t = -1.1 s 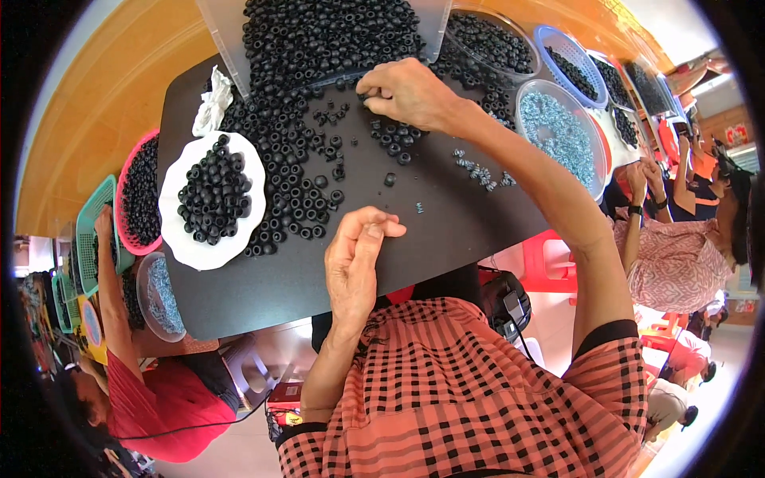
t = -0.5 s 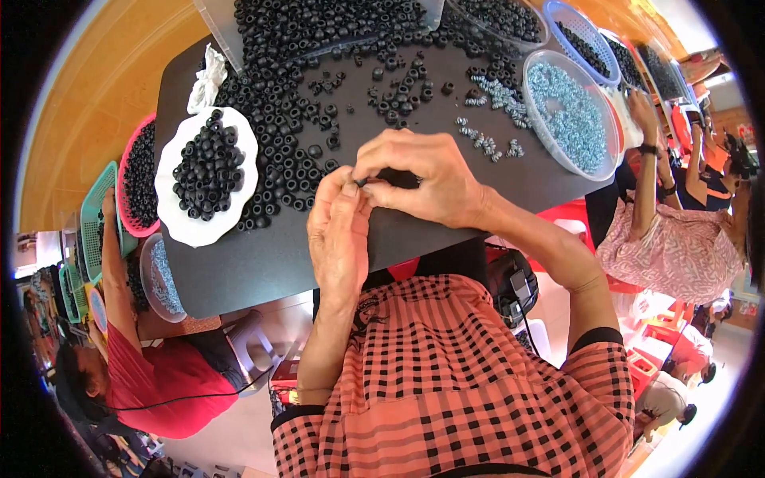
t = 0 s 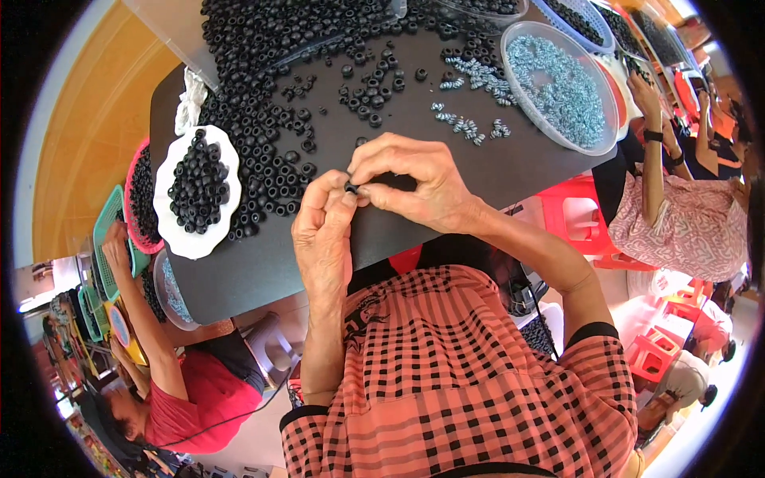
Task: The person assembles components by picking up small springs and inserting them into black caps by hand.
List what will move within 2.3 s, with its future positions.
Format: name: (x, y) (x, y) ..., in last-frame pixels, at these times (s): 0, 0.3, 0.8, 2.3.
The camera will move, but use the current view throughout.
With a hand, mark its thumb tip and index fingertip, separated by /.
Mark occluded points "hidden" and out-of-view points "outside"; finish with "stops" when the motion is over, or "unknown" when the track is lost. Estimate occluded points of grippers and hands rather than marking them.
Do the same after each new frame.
right hand: (369, 189)/(361, 177) (367, 198)/(361, 189) (359, 99)/(349, 90) (403, 154)/(395, 143)

